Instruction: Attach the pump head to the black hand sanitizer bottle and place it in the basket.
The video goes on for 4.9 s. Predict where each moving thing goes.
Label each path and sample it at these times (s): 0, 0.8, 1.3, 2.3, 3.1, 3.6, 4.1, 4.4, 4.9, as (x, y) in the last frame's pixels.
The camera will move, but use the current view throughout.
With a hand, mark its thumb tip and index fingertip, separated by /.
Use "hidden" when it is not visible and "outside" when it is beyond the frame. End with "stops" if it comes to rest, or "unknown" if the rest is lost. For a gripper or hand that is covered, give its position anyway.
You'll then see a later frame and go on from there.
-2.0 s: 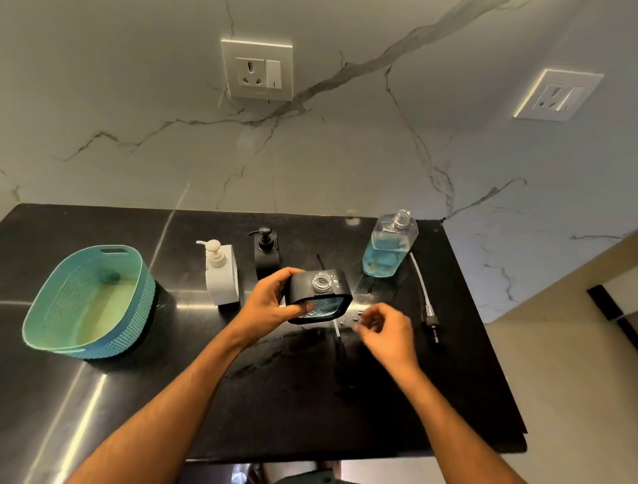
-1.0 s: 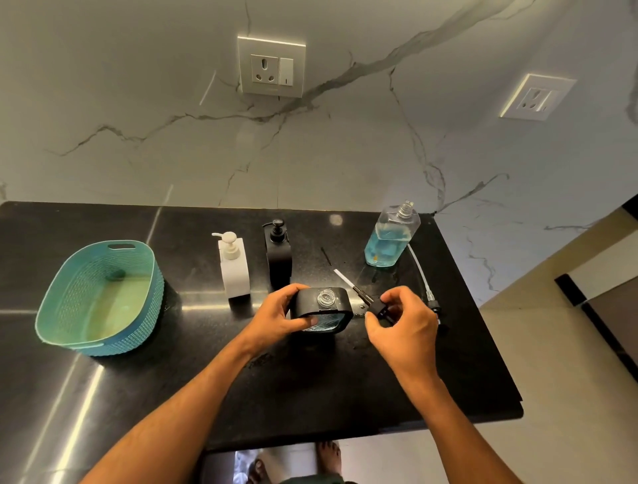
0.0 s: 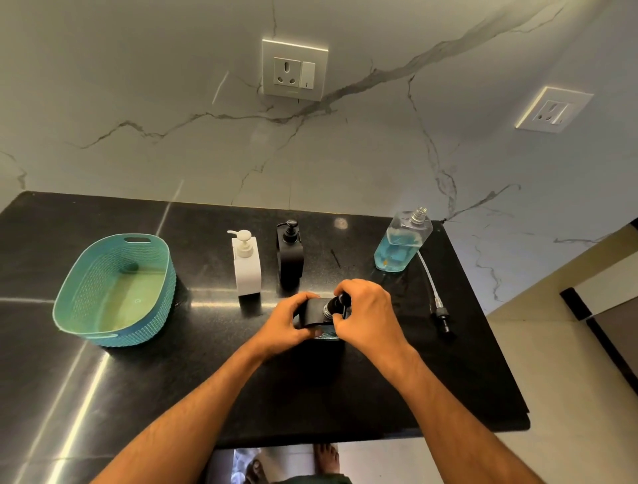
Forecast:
black sanitizer bottle: (318, 318) (319, 318) (319, 318) (316, 317) (317, 317) (319, 317) (327, 319) (322, 318) (205, 287)
black pump head: (338, 304) (337, 302) (336, 302) (335, 301) (335, 301) (336, 301) (334, 304) (329, 303) (213, 261)
left hand: (323, 331)/(323, 303) (332, 326)/(334, 293) (331, 327)/(332, 296) (328, 327)/(331, 295) (330, 326)/(330, 295) (330, 325)/(328, 293) (321, 327)/(321, 294) (314, 330)/(315, 295) (190, 294)/(194, 250)
right hand: (337, 315)/(338, 301) (327, 321)/(334, 281) (324, 319)/(339, 286) (322, 310)/(333, 289) (322, 302)/(342, 303) (323, 309)/(345, 308) (333, 337)/(337, 299) (339, 332)/(335, 305) (223, 302)/(228, 271)

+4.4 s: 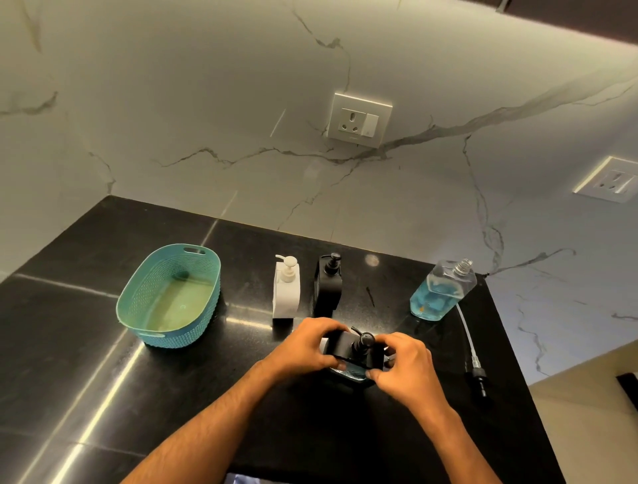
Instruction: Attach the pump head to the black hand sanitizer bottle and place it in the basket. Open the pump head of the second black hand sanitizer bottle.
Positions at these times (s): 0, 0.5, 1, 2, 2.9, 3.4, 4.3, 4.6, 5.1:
black sanitizer bottle: (354, 356) (253, 306) (154, 289) (160, 310) (169, 314) stops
black pump head: (364, 342) (266, 282) (155, 266) (162, 293) stops
black sanitizer bottle: (327, 287) (327, 287) (327, 287) (327, 287) (327, 287) (335, 278) (358, 308) (364, 323) (363, 346)
black pump head: (333, 262) (333, 262) (333, 262) (333, 262) (333, 262) (334, 261) (359, 292) (367, 308) (367, 330)
left hand: (345, 367)/(350, 331) (240, 309)/(249, 269) (137, 297)/(150, 262) (140, 323)/(154, 295) (312, 275)/(308, 241) (349, 287)/(331, 264) (360, 317)/(356, 289) (363, 335)/(365, 304) (356, 356)/(364, 325)
right hand: (370, 374)/(369, 345) (268, 322)/(277, 293) (160, 299)/(182, 284) (169, 323)/(188, 301) (330, 270)/(341, 248) (347, 285)/(346, 251) (382, 314)/(366, 284) (386, 336)/(373, 304) (387, 360)/(377, 327)

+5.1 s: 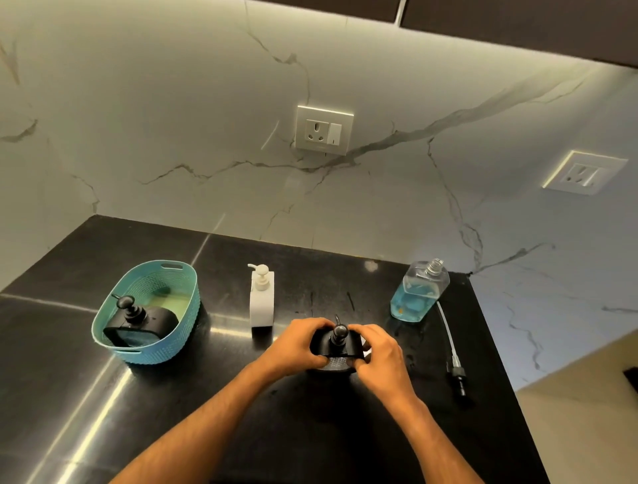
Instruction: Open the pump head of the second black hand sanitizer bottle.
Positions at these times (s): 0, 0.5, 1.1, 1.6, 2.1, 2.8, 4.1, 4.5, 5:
black pump head: (340, 333) (342, 338) (342, 334) (338, 334) (335, 338) (359, 329) (379, 367) (382, 366) (382, 379)
right hand: (359, 362)/(349, 330) (332, 356)/(350, 326) (326, 348)/(345, 332) (329, 341)/(340, 336) (336, 344)/(333, 336) (354, 338)/(353, 321) (366, 377)/(380, 365) (365, 372)/(383, 358) (413, 314)/(446, 297)

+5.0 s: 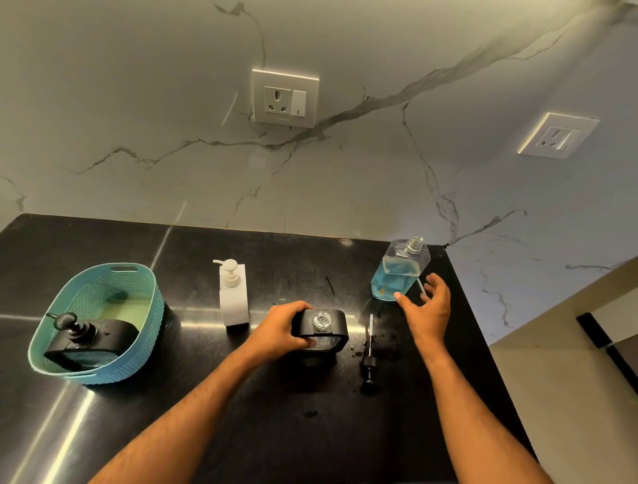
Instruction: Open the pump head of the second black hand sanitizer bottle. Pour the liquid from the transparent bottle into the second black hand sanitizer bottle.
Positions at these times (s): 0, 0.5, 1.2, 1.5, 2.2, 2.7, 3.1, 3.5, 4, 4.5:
black sanitizer bottle: (320, 331) (325, 309) (330, 303) (329, 303) (309, 295) (302, 299) (304, 301) (305, 301) (302, 299) (300, 298)
transparent bottle of blue liquid: (400, 269) (400, 269) (404, 277) (407, 274) (374, 298) (369, 309) (374, 311) (376, 308) (374, 302) (373, 301)
left hand: (313, 343)/(316, 315) (319, 321)/(318, 294) (326, 316)/(324, 288) (326, 316)/(323, 287) (317, 313)/(299, 296) (315, 317)/(293, 298) (318, 319)/(295, 297) (318, 318)/(295, 295) stops
right hand: (395, 296)/(427, 276) (394, 284)/(407, 256) (389, 285)/(404, 269) (390, 279)/(413, 261) (369, 311)/(393, 280) (361, 319)/(381, 284) (361, 324)/(379, 286) (365, 322)/(376, 283) (364, 318)/(373, 278) (364, 317)/(372, 276)

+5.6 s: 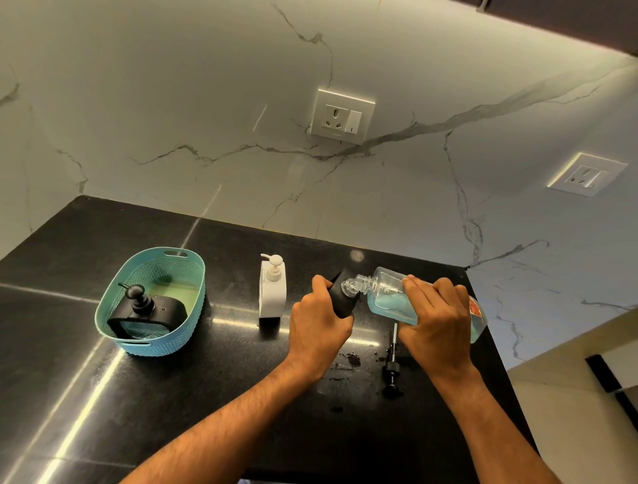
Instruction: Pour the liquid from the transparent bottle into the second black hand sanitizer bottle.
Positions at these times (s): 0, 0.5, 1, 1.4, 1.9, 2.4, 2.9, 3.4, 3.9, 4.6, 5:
black sanitizer bottle: (343, 294) (342, 295) (342, 294) (341, 294) (342, 294) (342, 294) (341, 292) (352, 283) (362, 291) (363, 299) (364, 302)
transparent bottle of blue liquid: (415, 301) (414, 301) (414, 300) (413, 299) (413, 299) (413, 298) (410, 299) (419, 291) (433, 268) (421, 270) (422, 269)
left hand: (353, 313)/(333, 289) (352, 312)/(333, 289) (352, 311)/(333, 288) (351, 312)/(333, 288) (352, 313)/(332, 288) (352, 313)/(333, 289) (350, 309)/(333, 287) (360, 293)/(346, 272) (361, 299)/(357, 274) (357, 308)/(358, 282) (358, 310)/(359, 284)
right hand: (401, 317)/(412, 280) (399, 316)/(410, 280) (399, 316)/(409, 279) (400, 315)/(409, 278) (398, 316)/(409, 278) (400, 316)/(409, 277) (399, 315)/(409, 277) (403, 299)/(423, 274) (426, 275)/(436, 255) (418, 279)/(421, 256) (419, 280)/(421, 256)

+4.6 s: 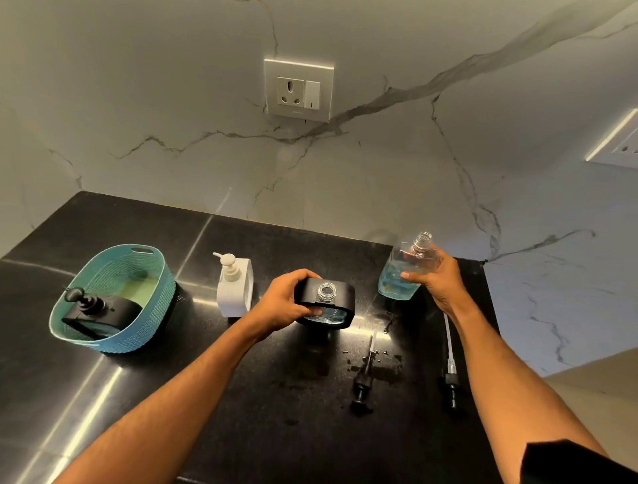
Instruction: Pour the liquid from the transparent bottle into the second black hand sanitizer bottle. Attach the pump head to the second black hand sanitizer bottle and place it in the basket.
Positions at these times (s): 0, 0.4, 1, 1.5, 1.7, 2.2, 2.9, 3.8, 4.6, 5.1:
black sanitizer bottle: (325, 303) (324, 308) (318, 317) (307, 343) (307, 350) (308, 353) (309, 350) (302, 346) stops
black pump head: (363, 382) (363, 382) (363, 382) (366, 373) (366, 377) (363, 359) (322, 330) (314, 334) stops
left hand: (317, 314)/(320, 285) (316, 317)/(320, 287) (310, 326)/(313, 296) (299, 357)/(301, 324) (300, 364)/(302, 331) (300, 367)/(303, 333) (303, 364)/(304, 332) stops
right hand: (402, 280)/(411, 251) (404, 280)/(412, 251) (415, 306)/(435, 292) (350, 379)/(368, 373) (352, 383)/(371, 375) (351, 366)/(360, 349) (308, 342)/(314, 328) (301, 357)/(318, 315) (295, 346)/(317, 315) (300, 345)/(312, 299)

